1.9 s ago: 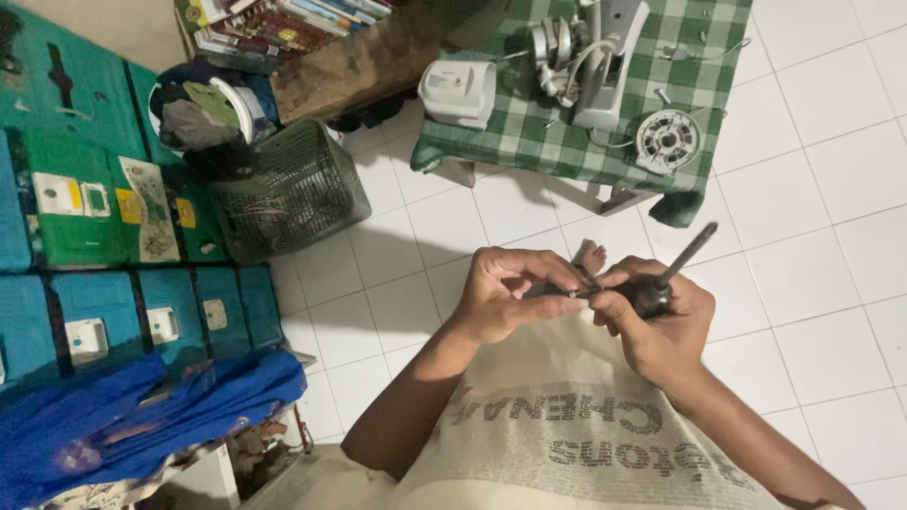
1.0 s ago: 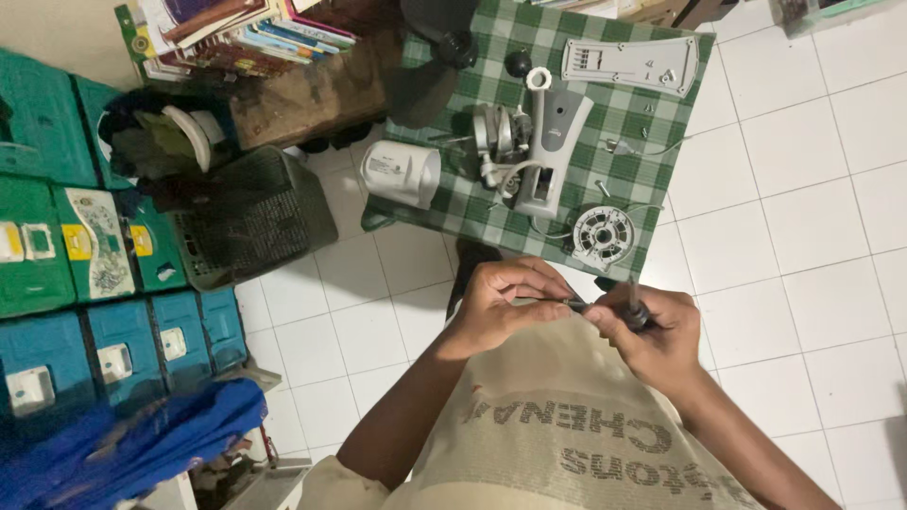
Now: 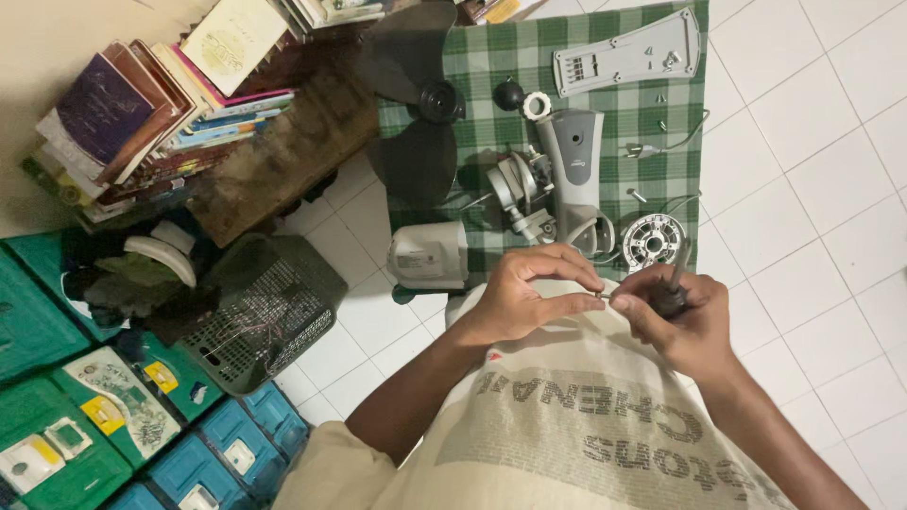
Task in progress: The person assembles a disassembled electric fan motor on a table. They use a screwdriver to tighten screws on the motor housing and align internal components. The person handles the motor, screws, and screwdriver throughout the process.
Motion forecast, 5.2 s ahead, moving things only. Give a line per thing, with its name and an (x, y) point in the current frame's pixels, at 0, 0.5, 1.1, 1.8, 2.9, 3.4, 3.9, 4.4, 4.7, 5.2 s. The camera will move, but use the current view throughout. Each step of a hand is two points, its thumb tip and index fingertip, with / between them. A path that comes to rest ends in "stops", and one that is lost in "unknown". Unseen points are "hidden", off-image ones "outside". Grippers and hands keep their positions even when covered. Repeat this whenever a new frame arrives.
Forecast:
dark-handled screwdriver: (673, 285) (657, 279) (630, 230) (641, 221) (692, 223) (688, 230) (681, 236) (669, 245) (647, 276) (639, 276)
silver fan motor with bracket: (517, 187) (517, 187) (517, 187) (525, 187) (639, 263) (640, 270) (584, 249) (565, 256) (562, 266) (556, 267)
flat metal link strip: (607, 296) (603, 296) (579, 233) (610, 230) hidden hidden hidden hidden hidden hidden
left hand: (594, 308)/(597, 289) (583, 303)/(585, 283) (551, 272)/(548, 261) (525, 185)/(514, 180) (612, 265)/(612, 268) (610, 274)/(616, 273) (570, 278)/(566, 213) (563, 290)/(560, 216) (561, 299)/(563, 222) (558, 304)/(562, 228)
right hand: (624, 298)/(623, 296) (613, 291)/(614, 298) (588, 249)/(610, 238) (623, 237)/(640, 228) (716, 235)/(665, 248) (685, 244)/(642, 255) (612, 262)/(638, 251) (658, 282)/(663, 258) (660, 301)/(644, 256) (658, 299)/(633, 258)

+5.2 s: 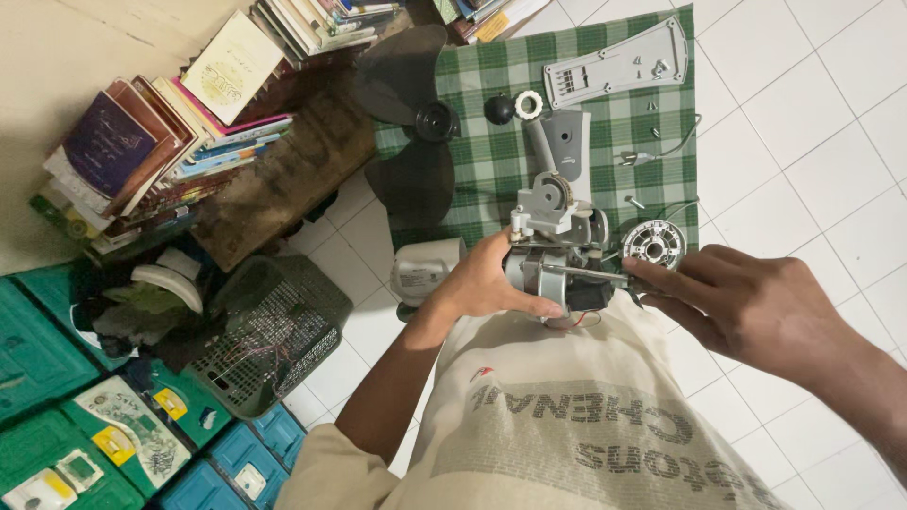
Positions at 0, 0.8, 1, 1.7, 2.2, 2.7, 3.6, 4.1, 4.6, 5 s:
dark-handled screwdriver: (633, 283) (642, 294) (640, 294) (637, 297) (639, 298) (647, 316) (654, 312) (657, 296) (647, 291) (659, 299)
silver fan motor with bracket: (550, 278) (555, 279) (553, 280) (548, 286) (546, 294) (550, 299) (554, 304) stops
left hand: (555, 314)/(557, 237) (560, 322)/(554, 233) (556, 319)/(554, 244) (556, 327)/(549, 245) (547, 333)/(553, 253) (556, 345)/(550, 260) (559, 346)/(556, 258) (543, 329)/(549, 258) (520, 304)/(545, 254) (520, 303)/(541, 261)
right hand: (654, 305)/(626, 266) (652, 298)/(658, 318) (644, 319)/(644, 312) (652, 305)/(654, 310) (679, 321)/(645, 288) (652, 344)/(651, 336) (669, 333)/(662, 309) (674, 308)/(686, 280) (663, 311)/(653, 287) (677, 323)/(688, 292)

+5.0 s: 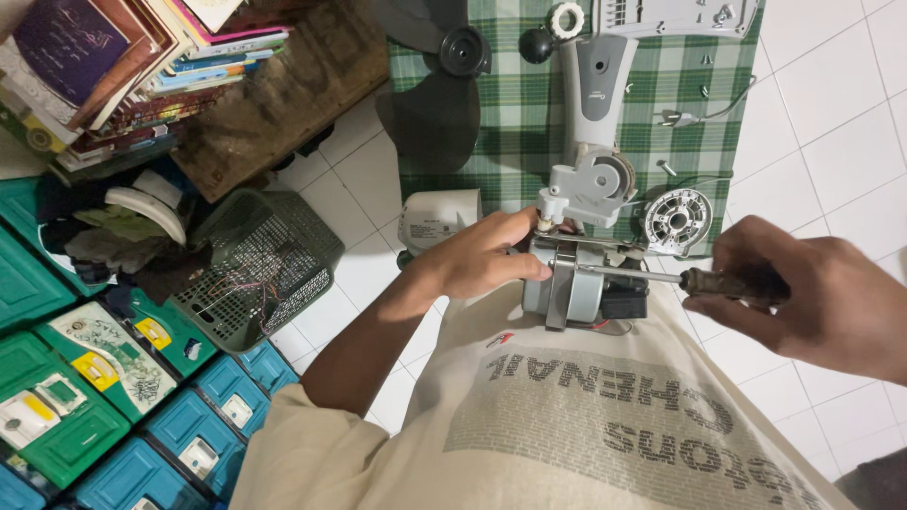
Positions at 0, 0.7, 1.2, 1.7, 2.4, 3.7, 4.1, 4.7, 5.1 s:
dark-handled screwdriver: (687, 280) (693, 288) (688, 287) (691, 288) (693, 288) (693, 260) (678, 255) (680, 262) (587, 253)
silver fan motor with bracket: (574, 279) (576, 284) (573, 283) (576, 283) (578, 284) (565, 264) (563, 256) (566, 268) (555, 262)
left hand: (544, 272)/(568, 229) (544, 273)/(563, 238) (550, 275)/(567, 231) (554, 257)/(568, 234) (555, 248)/(566, 238) (547, 282)/(561, 221) (545, 275)/(560, 212) (542, 256)/(559, 222) (536, 255)/(553, 210)
right hand: (704, 308)/(719, 276) (711, 313)/(712, 273) (700, 314)/(699, 275) (699, 314)/(699, 276) (698, 315)/(699, 276) (699, 287)/(701, 256) (682, 282)/(684, 249) (694, 287)/(693, 260) (606, 268)/(597, 236)

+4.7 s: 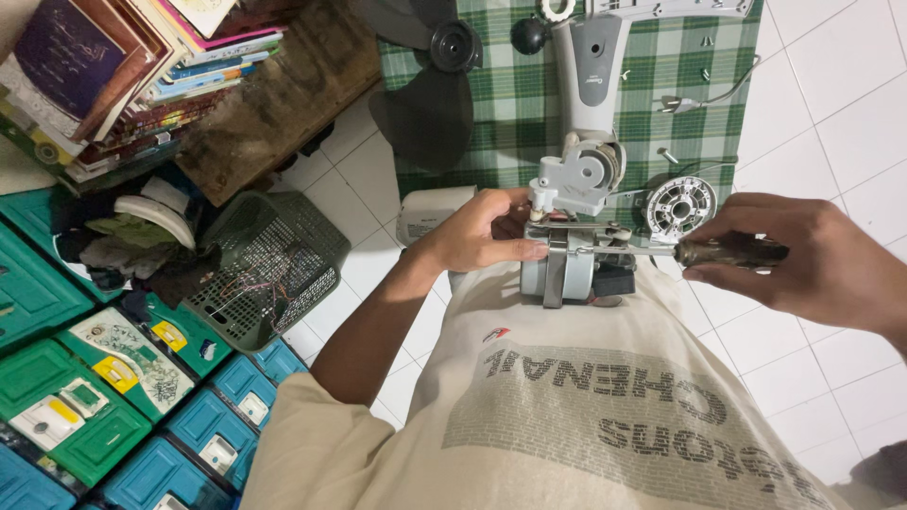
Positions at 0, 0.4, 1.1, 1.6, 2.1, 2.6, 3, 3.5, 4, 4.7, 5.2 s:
dark-handled screwdriver: (680, 254) (585, 248) (561, 230) (714, 172) (729, 249) (797, 247) (817, 256) (827, 259) stops
silver fan motor with bracket: (567, 264) (557, 257) (551, 237) (532, 180) (521, 168) (531, 159) stops
flat metal link strip: hidden hidden hidden hidden hidden (775, 257) (795, 266) (806, 268) stops
left hand: (541, 253)/(557, 218) (535, 252)/(551, 206) (536, 218)/(547, 192) (517, 162)/(517, 153) (513, 152)/(500, 135) (587, 204)/(584, 200) (617, 190)/(619, 188) (633, 192)/(624, 141) (626, 143)/(617, 137) (641, 163)/(639, 134) (612, 133)/(607, 131)
right hand: (695, 278)/(694, 251) (605, 263)/(595, 231) (580, 241)/(577, 215) (711, 192)/(713, 187) (728, 267)/(727, 266) (787, 262)/(786, 268) (808, 273)/(808, 279) (818, 274)/(816, 281) stops

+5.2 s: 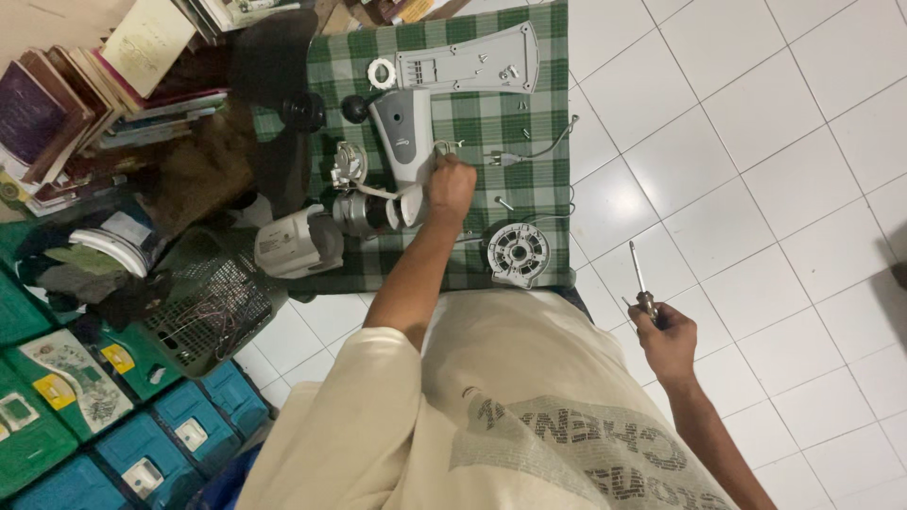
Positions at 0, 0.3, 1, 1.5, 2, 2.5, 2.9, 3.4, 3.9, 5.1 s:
dark-handled screwdriver: (645, 297) (640, 295) (633, 316) (625, 320) (620, 290) (590, 295) (507, 332) (349, 366) (302, 380) (296, 374)
flat metal link strip: (626, 303) (623, 302) (615, 319) (607, 322) (603, 297) (575, 306) (483, 321) (325, 361) (276, 370) (265, 370)
left hand: (457, 175)/(455, 174) (455, 166)/(457, 167) (476, 134)/(485, 123) (490, 101)/(489, 89) (475, 232)/(471, 226) (474, 228)/(477, 224) (460, 317)/(469, 309) (312, 363)/(319, 351) (257, 375)/(264, 361) (249, 374)/(241, 365)
right hand: (634, 309)/(635, 316) (630, 309)/(632, 314) (620, 326)/(621, 330) (613, 327)/(613, 333) (610, 304)/(614, 307) (579, 311)/(584, 304) (494, 341)/(508, 333) (347, 372)/(355, 359) (294, 384)/(303, 378) (279, 377)/(287, 373)

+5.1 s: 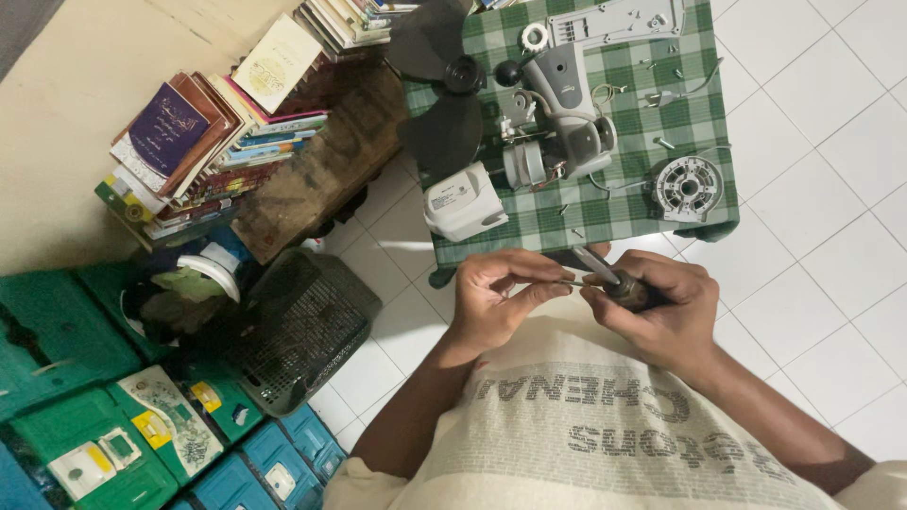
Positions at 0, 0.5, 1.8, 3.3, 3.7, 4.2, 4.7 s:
flat metal link strip: (581, 283) (577, 284) (579, 290) (581, 296) (579, 296) (580, 299) (587, 304)
left hand: (561, 291)/(558, 277) (558, 290)/(555, 280) (561, 295)/(561, 279) (565, 303)/(558, 261) (566, 300)/(557, 259) (567, 304)/(558, 263) (571, 309)/(565, 267)
right hand: (594, 291)/(603, 286) (591, 293)/(600, 287) (587, 301)/(599, 283) (596, 293)/(597, 291) (591, 294)/(596, 292) (595, 299)/(596, 297) (592, 308)/(599, 308)

